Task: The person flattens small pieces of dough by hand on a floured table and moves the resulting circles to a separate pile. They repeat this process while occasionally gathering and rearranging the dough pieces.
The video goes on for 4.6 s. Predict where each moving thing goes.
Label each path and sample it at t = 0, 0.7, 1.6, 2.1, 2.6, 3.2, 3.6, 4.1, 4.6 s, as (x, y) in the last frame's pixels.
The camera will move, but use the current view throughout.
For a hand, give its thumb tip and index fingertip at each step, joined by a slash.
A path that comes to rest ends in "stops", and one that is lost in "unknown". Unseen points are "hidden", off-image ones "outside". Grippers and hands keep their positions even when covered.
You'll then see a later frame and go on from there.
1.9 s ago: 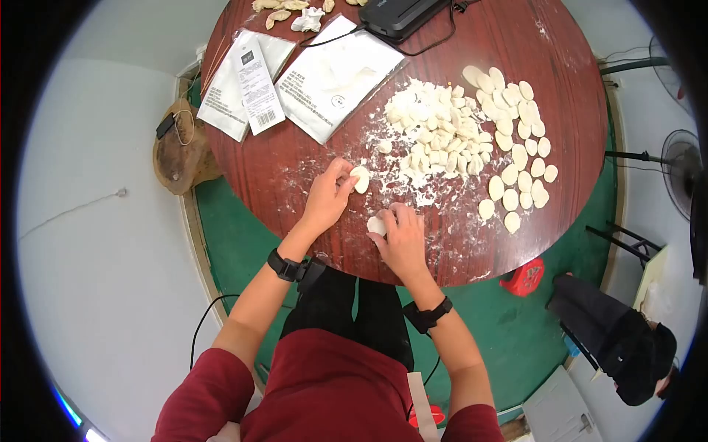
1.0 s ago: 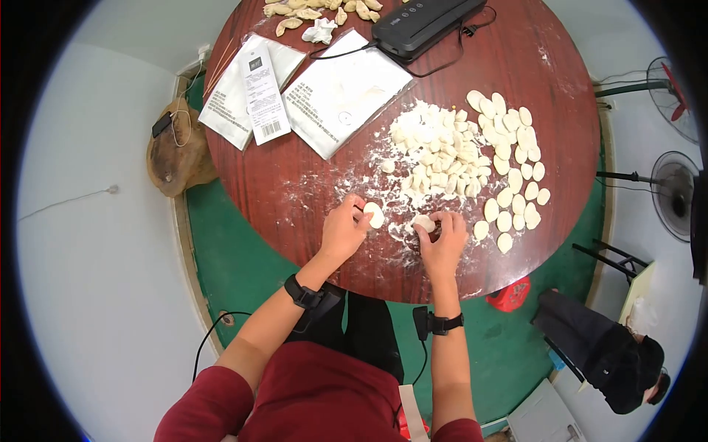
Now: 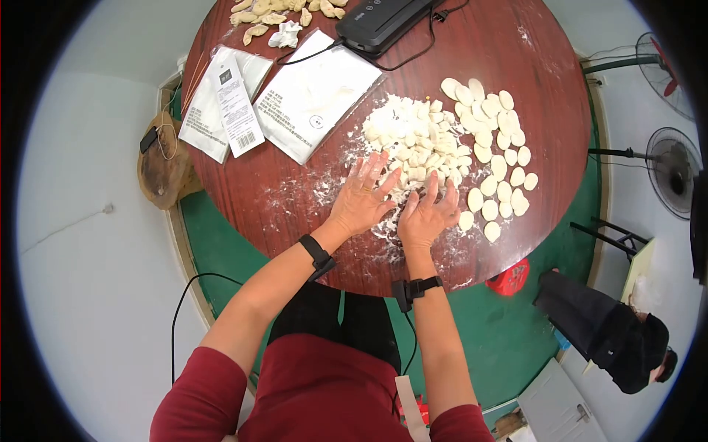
flattened dough disc: (412, 229) (412, 229) (412, 229) (411, 235) (405, 233) (411, 235) (417, 238) (430, 244) (430, 244)
left hand: (392, 203)/(401, 171) (396, 201)/(397, 161) (365, 186)/(370, 152) (407, 233)/(415, 230) (400, 236)/(395, 221) (379, 187)/(380, 176) (380, 195)/(389, 185) (372, 186)/(377, 177) (348, 218)/(347, 206)
right hand: (412, 194)/(435, 174) (402, 192)/(424, 169) (445, 202)/(456, 185) (465, 202)/(456, 184) (448, 205)/(445, 200) (404, 194)/(422, 175) (398, 196)/(402, 176) (444, 195)/(436, 191) (472, 198)/(454, 200)

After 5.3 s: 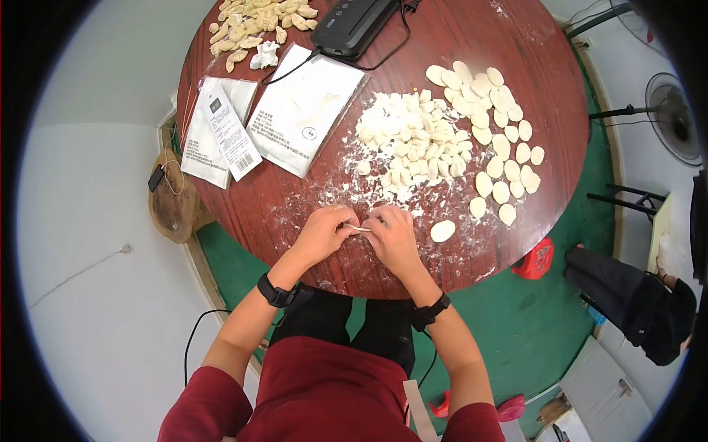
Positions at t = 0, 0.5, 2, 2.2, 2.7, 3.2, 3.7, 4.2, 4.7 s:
flattened dough disc: (357, 228) hidden hidden hidden hidden (360, 207) (360, 220) (397, 206) (477, 148)
flattened dough disc: (442, 231) (390, 219) (418, 218) (418, 218) (419, 217) (420, 216) (424, 231) (463, 182) (484, 152)
left hand: (354, 230)/(352, 225) (374, 222)/(374, 215) (390, 186)/(385, 160) (406, 207)/(412, 171) (409, 214)/(413, 171) (364, 179)/(369, 171) (355, 216)/(359, 202) (392, 203)/(395, 189) (435, 151)/(431, 136)
right hand: (367, 234)/(366, 223) (423, 227)/(412, 212) (445, 188)/(457, 183) (440, 194)/(454, 189) (432, 188)/(452, 182) (422, 207)/(431, 202) (423, 228)/(430, 222) (473, 173)/(466, 167) (479, 146)/(483, 150)

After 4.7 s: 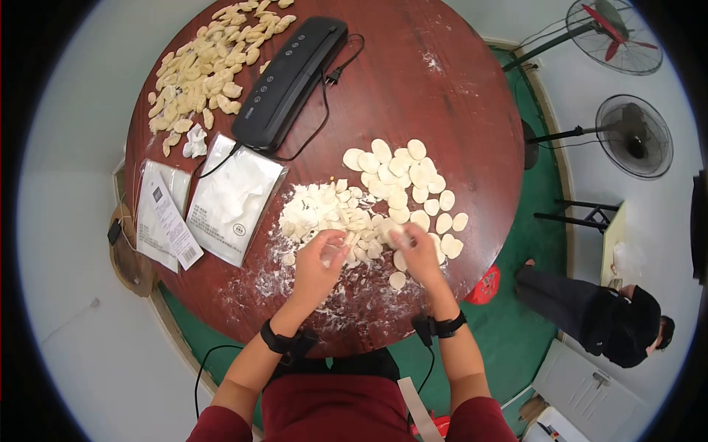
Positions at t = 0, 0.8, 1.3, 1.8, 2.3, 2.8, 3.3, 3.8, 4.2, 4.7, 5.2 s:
flattened dough disc: (393, 231) (437, 193) (415, 205) (409, 208) stops
small dough piece: (288, 259) (281, 265) (282, 272) (280, 272) (281, 266) (278, 274) (288, 301) hidden hidden hidden hidden
small dough piece: hidden hidden hidden hidden hidden (309, 250) (347, 300) stops
left hand: (346, 251)/(342, 236) (286, 265)/(281, 256) (287, 276)/(285, 263) (286, 277)/(283, 266) (285, 271)/(281, 260) (280, 278)/(276, 267) (290, 304)/(289, 298) (292, 274)/(292, 264) (313, 275)/(310, 253) (320, 280)/(319, 258) (322, 279)/(311, 251)
right hand: (392, 234)/(397, 234) (438, 194)/(441, 180) (418, 208)/(422, 191) (411, 213)/(419, 199) (328, 241)/(330, 233) (305, 258)/(306, 249) (342, 306)/(346, 297) (365, 269)/(371, 265) (348, 267)/(363, 262) (340, 267)/(359, 259) (335, 265)/(356, 255)

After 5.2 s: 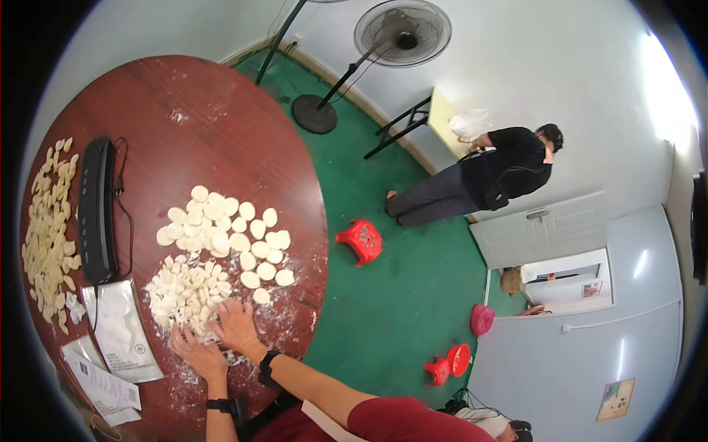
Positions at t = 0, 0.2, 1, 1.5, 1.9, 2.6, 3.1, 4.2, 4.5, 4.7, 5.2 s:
left hand: (208, 338)/(184, 324) (207, 338)/(182, 325) (181, 352)/(171, 340) (165, 348)/(160, 336) (155, 359)/(149, 349) (202, 341)/(185, 328) (207, 339)/(183, 326) (188, 352)/(186, 342) (187, 370)/(183, 366) (205, 376)/(196, 373) (210, 371)/(207, 367)
right hand: (211, 322)/(217, 302) (210, 320)/(218, 301) (223, 321)/(225, 316) (215, 380)/(204, 366) (210, 378)/(211, 371) (218, 313)/(218, 300) (210, 340)/(201, 321) (230, 294)/(228, 303) (237, 338)/(236, 330) (233, 332)/(234, 325) (236, 314)/(235, 312)

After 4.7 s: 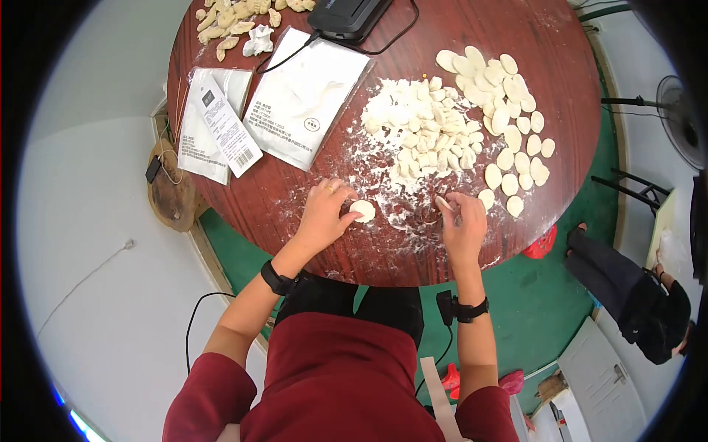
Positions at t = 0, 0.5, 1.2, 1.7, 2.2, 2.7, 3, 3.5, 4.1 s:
small dough piece: (362, 211) (382, 204) hidden hidden (388, 213) (376, 217) (376, 224) (472, 197) (472, 192)
small dough piece: (442, 204) (426, 218) (426, 218) (426, 218) (426, 218) (426, 224) (468, 197) (500, 156) hidden
left hand: (358, 210)/(354, 200) (375, 213)/(378, 206) (417, 176)/(418, 145) (425, 177)/(416, 140) (390, 170)/(389, 140) (369, 213)/(370, 197) (373, 220)/(370, 210) (466, 192)/(467, 184) (368, 196)/(365, 185)
right hand: (440, 204)/(451, 199) (463, 192)/(463, 189) (437, 174)/(448, 170) (427, 176)/(453, 167) (471, 176)/(461, 174) (424, 227)/(437, 215) (467, 196)/(472, 195) (509, 164)/(510, 164) (477, 235)/(479, 231)

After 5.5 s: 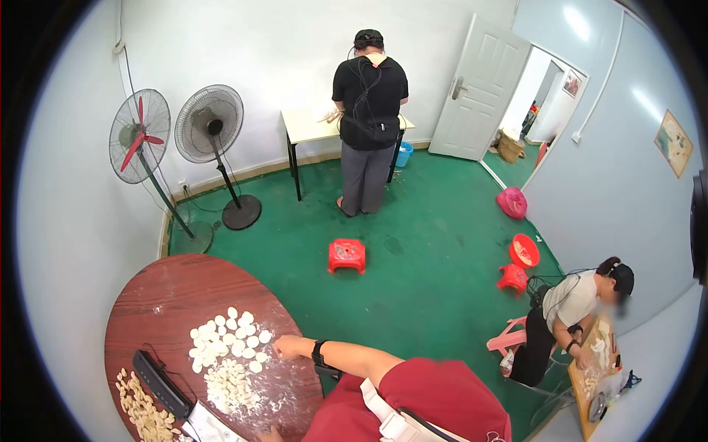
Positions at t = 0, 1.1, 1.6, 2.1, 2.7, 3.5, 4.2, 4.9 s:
left hand: (271, 426)/(259, 424) (265, 425)/(254, 425) (265, 427)/(257, 426) (262, 429)/(253, 426) (261, 437)/(250, 435) (250, 429)/(245, 430) (239, 411)/(233, 414) (249, 417)/(243, 416)
right hand: (281, 357)/(280, 355) (286, 364)/(283, 362) (289, 371)/(287, 369) (289, 377)/(289, 373) (291, 383)/(290, 381) (274, 390)/(274, 387) (276, 377)/(276, 376) (242, 379)/(233, 375)

